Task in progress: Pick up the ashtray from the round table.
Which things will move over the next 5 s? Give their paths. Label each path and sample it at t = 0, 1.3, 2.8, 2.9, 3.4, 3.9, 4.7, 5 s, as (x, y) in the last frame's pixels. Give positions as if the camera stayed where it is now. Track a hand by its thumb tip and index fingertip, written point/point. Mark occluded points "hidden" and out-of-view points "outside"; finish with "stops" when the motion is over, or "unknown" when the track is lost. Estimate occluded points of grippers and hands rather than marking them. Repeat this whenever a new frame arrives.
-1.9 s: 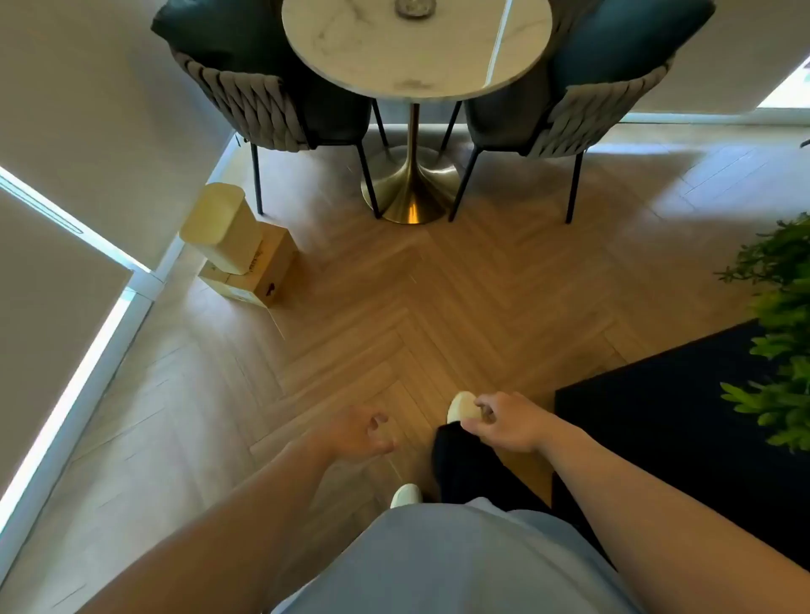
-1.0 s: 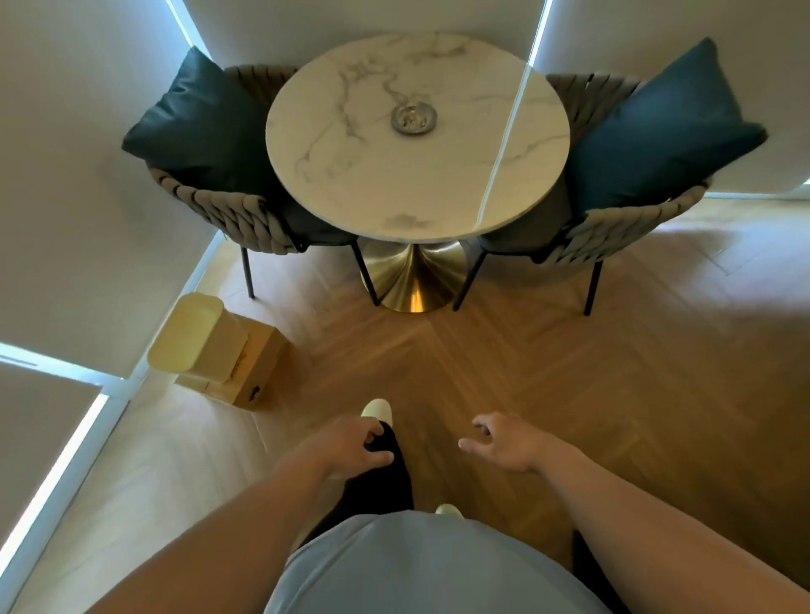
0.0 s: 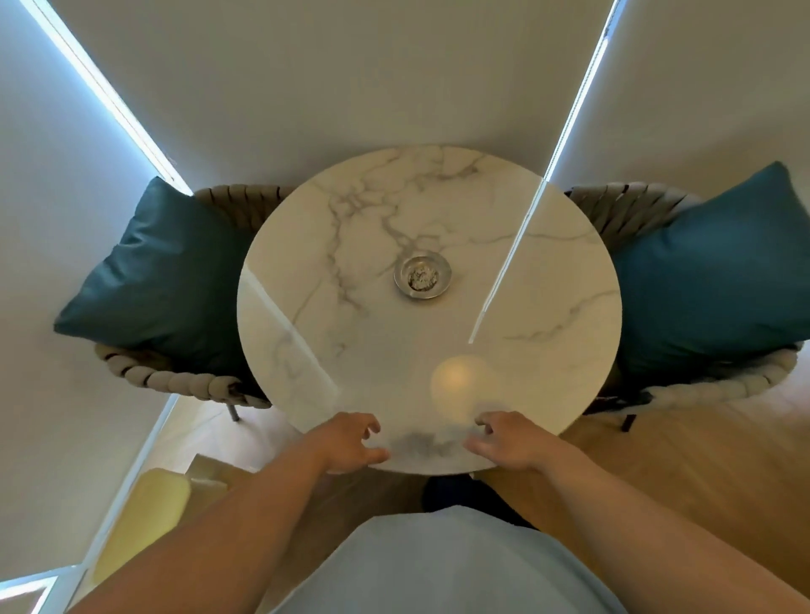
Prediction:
round metal ashtray: (423, 275) (423, 275) (423, 273) (423, 273) (423, 279) (422, 299) (421, 340) (424, 342)
left hand: (391, 451)/(379, 431) (409, 297)/(391, 252) (418, 298)/(401, 258) (417, 298)/(401, 258) (418, 305)/(401, 264) (416, 328)/(397, 283) (417, 375)/(394, 323) (424, 378)/(395, 329)
right hand: (460, 439)/(475, 417) (434, 288)/(452, 260) (432, 298)/(444, 258) (432, 299)/(443, 259) (430, 304)/(444, 262) (431, 328)/(444, 281) (435, 373)/(442, 317) (442, 373)/(442, 315)

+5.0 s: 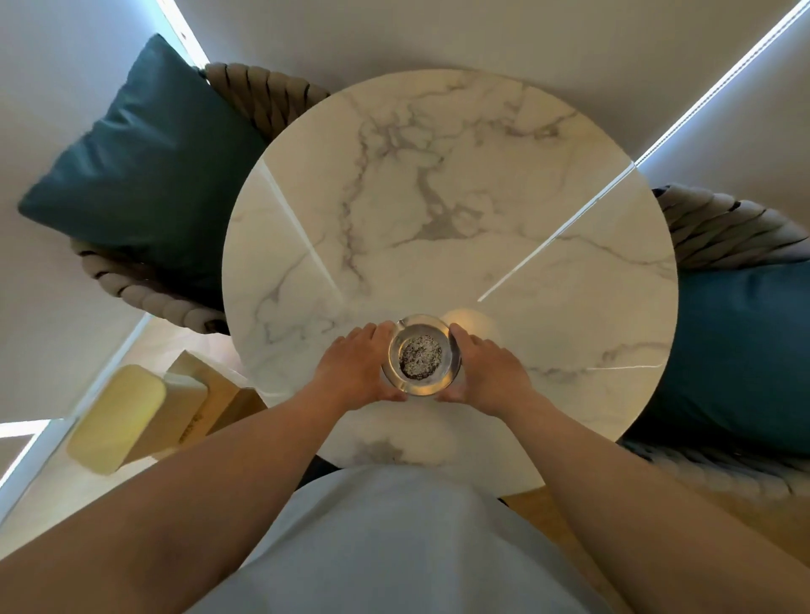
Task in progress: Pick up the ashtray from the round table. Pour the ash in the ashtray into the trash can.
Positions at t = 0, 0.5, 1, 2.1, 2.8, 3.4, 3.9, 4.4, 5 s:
round metal ashtray: (421, 356) (392, 372) (274, 473) outside (34, 543) outside (66, 448) (110, 420) (123, 410)
left hand: (409, 400)/(393, 329) (389, 419)/(357, 349) (282, 527)/(241, 456) outside (61, 582)/outside (13, 541)/outside (84, 473)/(43, 457) (121, 440)/(79, 427) (123, 437)/(74, 420)
right hand: (430, 398)/(452, 326) (412, 414)/(417, 330) (304, 513)/(300, 419) outside/(80, 554) (81, 553)/(38, 487) (39, 516)/(10, 456) (72, 444)/(67, 424) (125, 395)/(114, 393) (136, 391)/(133, 389)

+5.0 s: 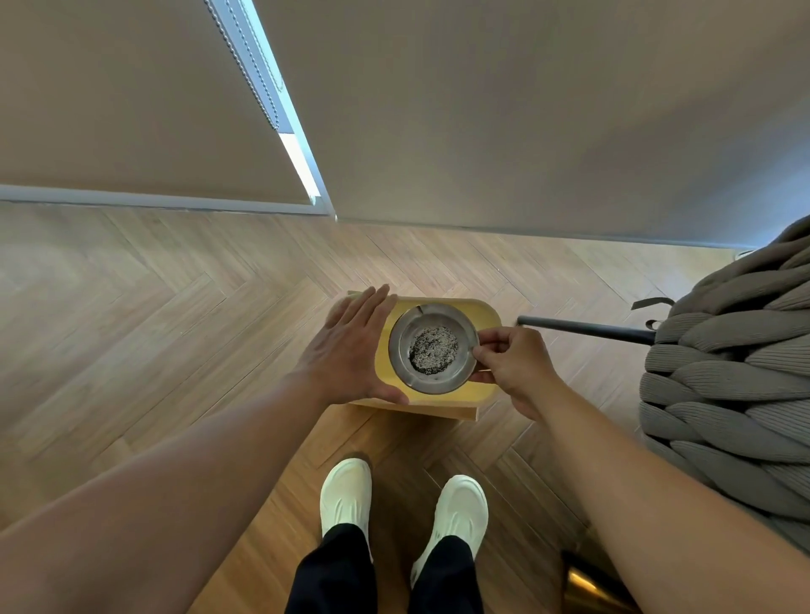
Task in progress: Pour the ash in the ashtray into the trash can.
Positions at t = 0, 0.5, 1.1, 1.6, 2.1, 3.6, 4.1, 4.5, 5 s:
round metal ashtray: (433, 348) (437, 335) (425, 335) (426, 345) (427, 346) (430, 346) (429, 345) (421, 346) (416, 346)
right hand: (472, 353)/(470, 343) (470, 349)/(470, 338) (462, 354)/(460, 353) (463, 375)/(462, 367) (460, 373)/(461, 370) (454, 362)/(459, 359) (459, 360)/(461, 354) (450, 361)/(451, 356) (446, 361)/(448, 358)

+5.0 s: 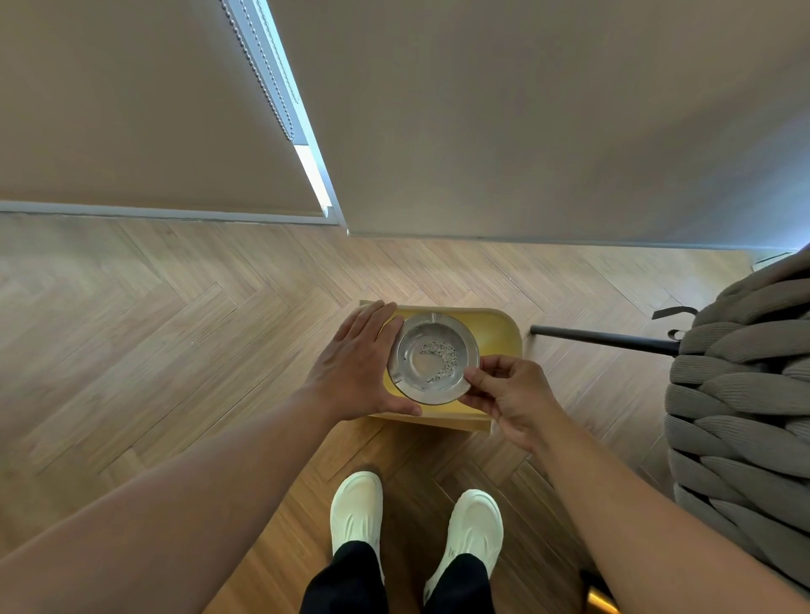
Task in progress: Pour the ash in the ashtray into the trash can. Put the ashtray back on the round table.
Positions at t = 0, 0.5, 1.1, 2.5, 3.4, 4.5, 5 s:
round metal ashtray: (433, 358) (433, 364) (441, 376) hidden hidden hidden hidden
left hand: (424, 411)/(402, 315) (425, 412)/(403, 320) (434, 442)/(410, 324) unknown
right hand: (464, 374)/(466, 371) (449, 384)/(463, 331) (455, 436)/(470, 344) unknown

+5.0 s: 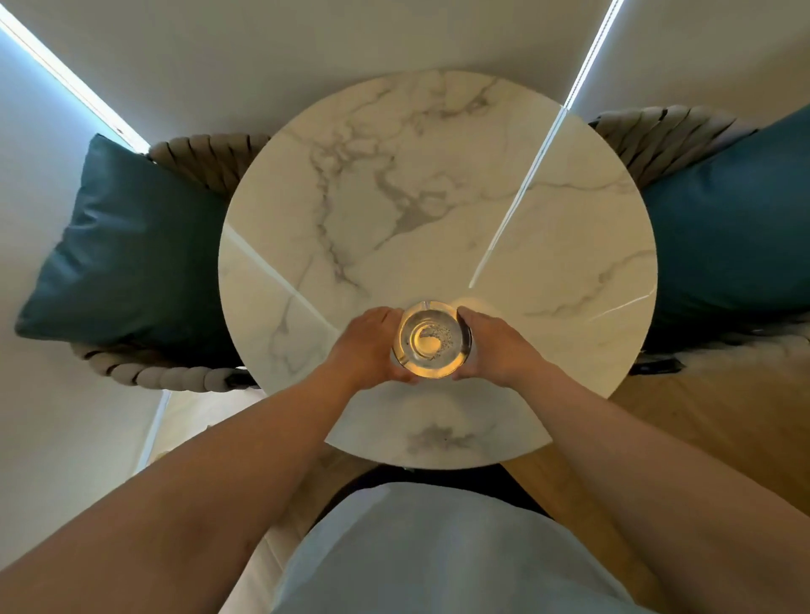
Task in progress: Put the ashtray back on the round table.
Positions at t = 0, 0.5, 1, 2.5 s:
round metal ashtray: (432, 339) (429, 284) (431, 248) (429, 241)
left hand: (421, 382)/(405, 317) (417, 321)/(404, 270) (418, 282)/(408, 225) (418, 277)/(401, 213)
right hand: (451, 383)/(459, 333) (442, 320)/(451, 269) (446, 283)/(456, 238) (450, 277)/(458, 233)

